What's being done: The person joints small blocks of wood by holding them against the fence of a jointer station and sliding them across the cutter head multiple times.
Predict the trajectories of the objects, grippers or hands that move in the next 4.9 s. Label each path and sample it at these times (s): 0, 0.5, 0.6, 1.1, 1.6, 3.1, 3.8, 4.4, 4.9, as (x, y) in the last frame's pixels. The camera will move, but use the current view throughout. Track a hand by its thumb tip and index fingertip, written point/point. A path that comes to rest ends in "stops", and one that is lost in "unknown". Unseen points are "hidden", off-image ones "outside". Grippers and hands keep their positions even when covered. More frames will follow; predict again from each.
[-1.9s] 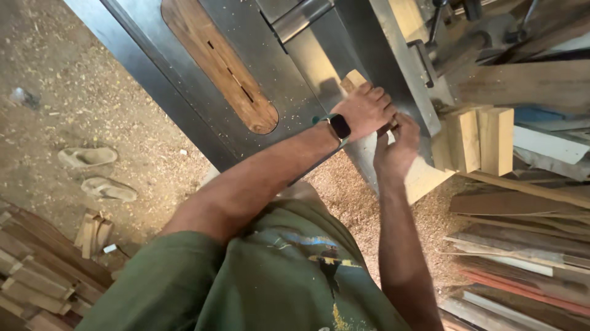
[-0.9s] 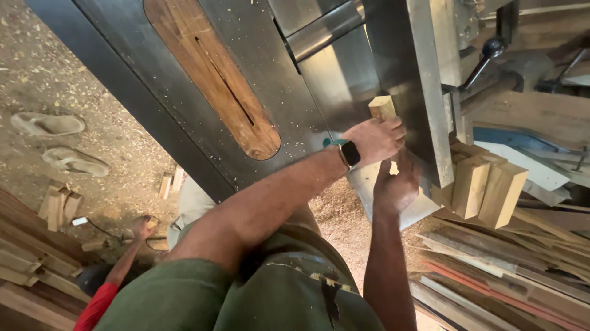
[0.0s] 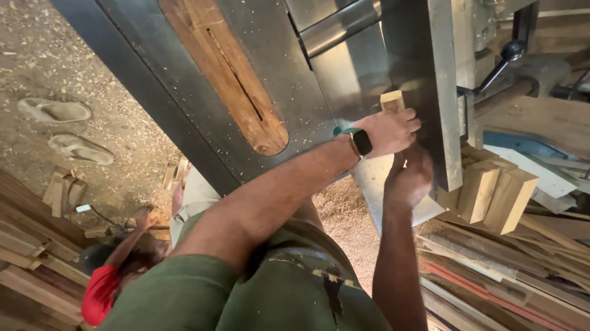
small light wooden block: (397, 127) (394, 112) (392, 110) (389, 96) (386, 84) (372, 35) (367, 10) outside outside
left hand: (399, 142)/(401, 139) (394, 129)/(400, 126) (394, 127)/(400, 123) (391, 114)/(395, 111) (389, 103)/(394, 100) (379, 62)/(385, 56) (375, 34)/(379, 32) outside outside
right hand: (400, 149)/(408, 144) (398, 134)/(402, 132) (397, 131)/(402, 129) (386, 123)/(397, 119) (385, 112)/(393, 107) (374, 68)/(381, 66) (370, 52)/(375, 47) (373, 7)/outside outside

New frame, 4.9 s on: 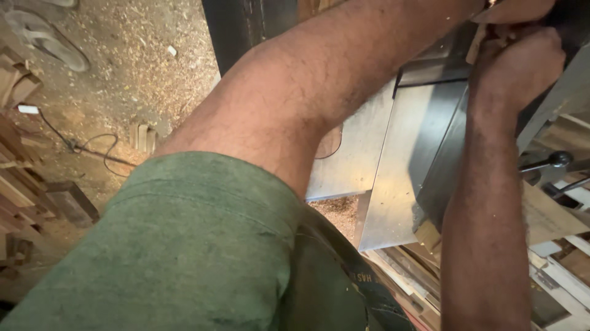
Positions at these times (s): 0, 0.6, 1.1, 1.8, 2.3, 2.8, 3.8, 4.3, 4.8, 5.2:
small light wooden block: (483, 28) hidden outside outside outside outside outside stops
small light wooden block: (450, 249) (450, 249) (450, 249) (450, 249) (450, 249) (450, 249) (450, 249) (450, 249) (413, 248) (386, 283)
left hand: (504, 33)/(512, 19) (460, 5)/outside (247, 104)/(259, 84) (299, 316)/(303, 288) (334, 309)/(331, 268) (316, 173)/(319, 171) (296, 200)/(294, 190) (227, 204)/(219, 192) (286, 243)/(280, 233) (378, 293)/(383, 272)
right hand: (502, 34)/(507, 32) (505, 169)/(520, 164) (373, 247)/(383, 232) (288, 318)/(312, 279) (328, 298)/(331, 278) (367, 321)/(374, 299) (385, 325)/(389, 305) (395, 290)/(404, 282) (396, 253)/(401, 248) (378, 291)/(393, 284)

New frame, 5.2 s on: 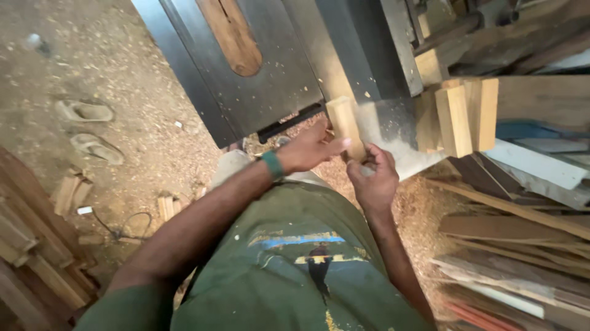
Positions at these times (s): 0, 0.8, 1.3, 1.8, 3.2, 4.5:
small light wooden block: (347, 130) outside outside outside outside outside
left hand: (343, 144)/(347, 130) (349, 46)/(359, 35) (345, 39)/(354, 34) (348, 34)/(350, 31) (343, 34)/(354, 21) (335, 1)/outside
right hand: (356, 160)/(369, 145) (360, 62)/(375, 56) (357, 48)/(366, 43) (357, 40)/(364, 39) (341, 37)/(361, 23) outside

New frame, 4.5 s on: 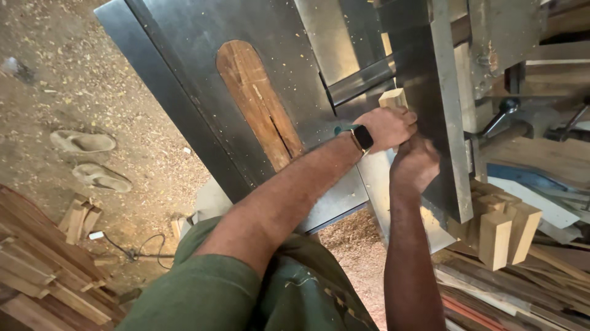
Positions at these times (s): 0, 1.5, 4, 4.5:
small light wooden block: (399, 118) (388, 92) (294, 19) (371, 238)
left hand: (398, 136)/(405, 131) (390, 122)/(397, 107) (286, 24)/outside (356, 253)/(367, 223)
right hand: (408, 140)/(408, 140) (400, 115)/(401, 114) (360, 205)/(367, 195) (364, 261)/(390, 242)

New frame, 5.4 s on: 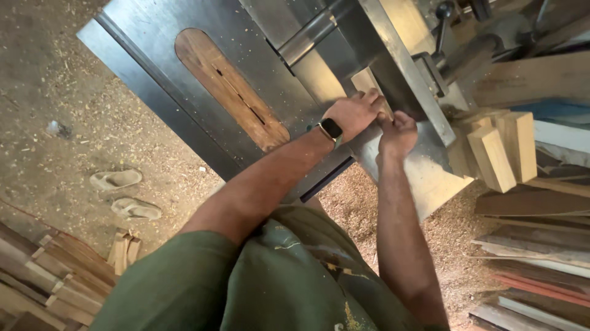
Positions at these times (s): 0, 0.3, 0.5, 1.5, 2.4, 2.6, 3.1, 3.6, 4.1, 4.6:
small light wooden block: (373, 95) (372, 86) (370, 83) (370, 83) (367, 81) (366, 81) (354, 67) (347, 58) (335, 41) (330, 33)
left hand: (368, 116)/(378, 97) (371, 105)/(376, 91) (368, 103)/(369, 96) (368, 98)/(372, 88) (370, 96)/(376, 87) (368, 97)/(375, 87) (361, 81)/(365, 75) (354, 71)/(358, 62) (341, 52)/(346, 45) (336, 44)/(342, 36)
right hand: (379, 114)/(390, 114) (383, 108)/(392, 112) (383, 108)/(391, 108) (380, 105)/(386, 100) (377, 94)/(382, 88) (374, 94)/(380, 88) (366, 81)/(367, 74) (355, 71)/(359, 63) (346, 57)/(348, 49) (341, 49)/(344, 41)

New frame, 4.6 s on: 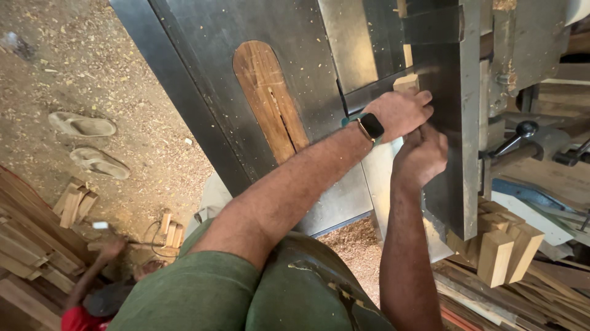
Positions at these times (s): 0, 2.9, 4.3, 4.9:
small light wooden block: (409, 106) (327, 37) (421, 172) (417, 169)
left hand: (411, 120)/(419, 113) (286, 12)/outside (411, 196)/(427, 185) (406, 186)/(428, 177)
right hand: (415, 129)/(421, 122) (359, 204)/(366, 194) (423, 196)/(423, 191) (407, 195)/(419, 195)

